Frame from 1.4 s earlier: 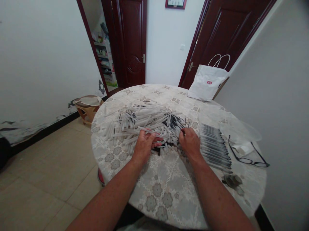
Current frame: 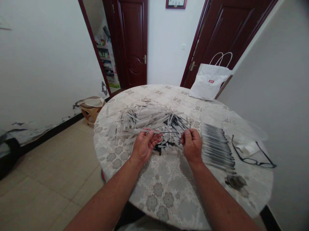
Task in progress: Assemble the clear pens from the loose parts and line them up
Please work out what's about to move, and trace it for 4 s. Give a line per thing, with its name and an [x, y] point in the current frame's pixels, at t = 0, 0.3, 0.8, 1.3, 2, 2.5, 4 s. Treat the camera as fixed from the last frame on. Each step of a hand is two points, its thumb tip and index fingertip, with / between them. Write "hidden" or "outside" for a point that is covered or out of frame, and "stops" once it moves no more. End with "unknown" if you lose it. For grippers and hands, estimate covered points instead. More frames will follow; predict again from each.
clear pen barrel: [146, 132] [150, 133] [157, 136] [147, 132] [154, 134] [154, 135] [157, 136]
left hand: [154, 131]/[150, 131] [155, 132]/[152, 132] [159, 135]/[156, 135] [153, 131]/[150, 131] [158, 135]/[155, 134] [160, 136]/[159, 135] [161, 138]/[159, 137]
right hand: [186, 130]/[184, 134] [176, 137]/[174, 135] [166, 144]/[167, 143] [162, 155]/[161, 156] [168, 139]/[168, 138] [167, 140]/[167, 138] [170, 140]/[169, 140]

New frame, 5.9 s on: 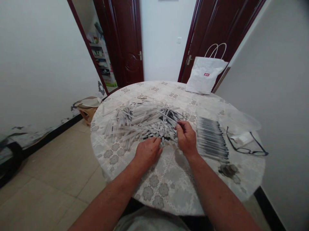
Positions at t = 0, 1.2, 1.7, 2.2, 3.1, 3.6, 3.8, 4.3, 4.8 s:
clear pen barrel: [171, 120] [161, 131] [163, 131] [162, 130] [158, 132] [158, 131] [161, 131] [160, 128] [155, 131]
left hand: [160, 150]/[160, 146] [150, 132]/[151, 133] [152, 133]/[153, 135] [151, 132]/[152, 134] [143, 130]/[146, 129] [145, 130]/[146, 130] [148, 131]/[148, 130] [143, 128]/[141, 128] [143, 127]/[143, 127]
right hand: [177, 126]/[176, 124] [173, 128]/[171, 129] [176, 127]/[172, 127] [176, 128]/[173, 127] [170, 133]/[169, 133] [172, 132]/[171, 132] [174, 131]/[172, 131] [173, 131]/[173, 130] [165, 135]/[165, 133]

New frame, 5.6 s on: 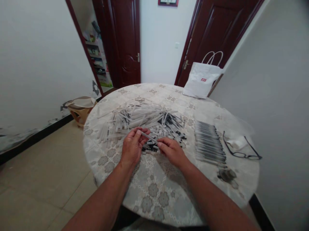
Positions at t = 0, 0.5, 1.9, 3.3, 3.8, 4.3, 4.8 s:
clear pen barrel: [149, 137] [161, 144] hidden [214, 167] stops
black ink refill: hidden hidden [173, 131] [168, 137] [165, 140] [165, 138] [165, 136]
left hand: [142, 131]/[142, 130] [160, 143]/[158, 139] [150, 138]/[150, 138] [129, 151]/[131, 147] [132, 144]/[133, 141] [137, 144]/[138, 142] [139, 146]/[142, 142]
right hand: [159, 144]/[155, 145] [166, 150]/[166, 149] [180, 142]/[178, 140] [182, 132]/[180, 133] [177, 135]/[175, 135] [179, 133]/[177, 134] [181, 132]/[179, 133]

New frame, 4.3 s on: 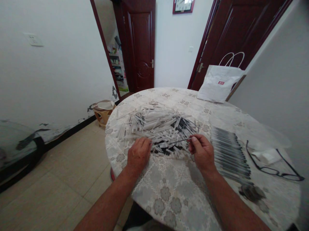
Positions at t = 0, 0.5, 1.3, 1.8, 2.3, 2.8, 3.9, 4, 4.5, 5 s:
clear pen barrel: [147, 140] [150, 143] [158, 146] [161, 148] [157, 145] [155, 146] [158, 145] stops
black ink refill: [178, 141] [178, 140] [170, 144] hidden hidden hidden hidden hidden hidden hidden
left hand: [151, 145]/[152, 143] [153, 147]/[155, 144] [157, 150]/[160, 146] [159, 146]/[157, 141] [154, 142]/[152, 144] [154, 143]/[153, 143] [155, 143]/[153, 143] [155, 143]/[154, 143] stops
right hand: [193, 137]/[190, 138] [195, 137]/[192, 137] [182, 144]/[178, 142] [173, 156]/[172, 153] [171, 155]/[170, 157] [171, 151]/[171, 152] [170, 149]/[171, 148] [170, 149]/[171, 149] [170, 151]/[170, 149] [171, 153]/[168, 151]

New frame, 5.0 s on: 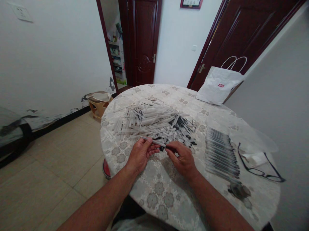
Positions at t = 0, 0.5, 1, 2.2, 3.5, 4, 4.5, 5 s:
clear pen barrel: [155, 142] [156, 142] [157, 142] [157, 141] [157, 142] [158, 142] [177, 129] [180, 128]
left hand: [153, 138]/[151, 141] [155, 140]/[152, 141] [155, 139]/[152, 140] [155, 141]/[153, 140] [156, 141]/[153, 140] [156, 142]/[154, 141] [156, 147]/[159, 145] [159, 152]/[161, 152]
right hand: [168, 150]/[165, 148] [171, 149]/[170, 150] [171, 148]/[170, 150] [171, 147]/[171, 153] [171, 148]/[171, 152] [172, 146]/[170, 150] [187, 139]/[184, 136] [191, 138]/[188, 135]

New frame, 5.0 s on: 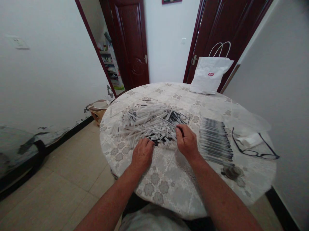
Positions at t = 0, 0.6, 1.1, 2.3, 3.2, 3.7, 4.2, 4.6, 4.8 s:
clear pen barrel: [168, 122] [161, 131] [161, 139] [155, 141] [195, 139] [213, 157] [209, 159] hidden hidden
left hand: [152, 147]/[155, 147] [149, 139]/[151, 136] [149, 140]/[149, 136] [146, 136]/[148, 136] [154, 144]/[154, 143] [148, 139]/[148, 140] [141, 136]/[142, 137] [132, 135]/[134, 136] [131, 135]/[133, 136]
right hand: [178, 130]/[176, 128] [172, 135]/[170, 135] [173, 141]/[170, 139] [166, 147]/[162, 146] [198, 141]/[195, 142] [215, 155]/[213, 156] [215, 156]/[213, 158] [198, 148]/[195, 147] [178, 135]/[177, 134]

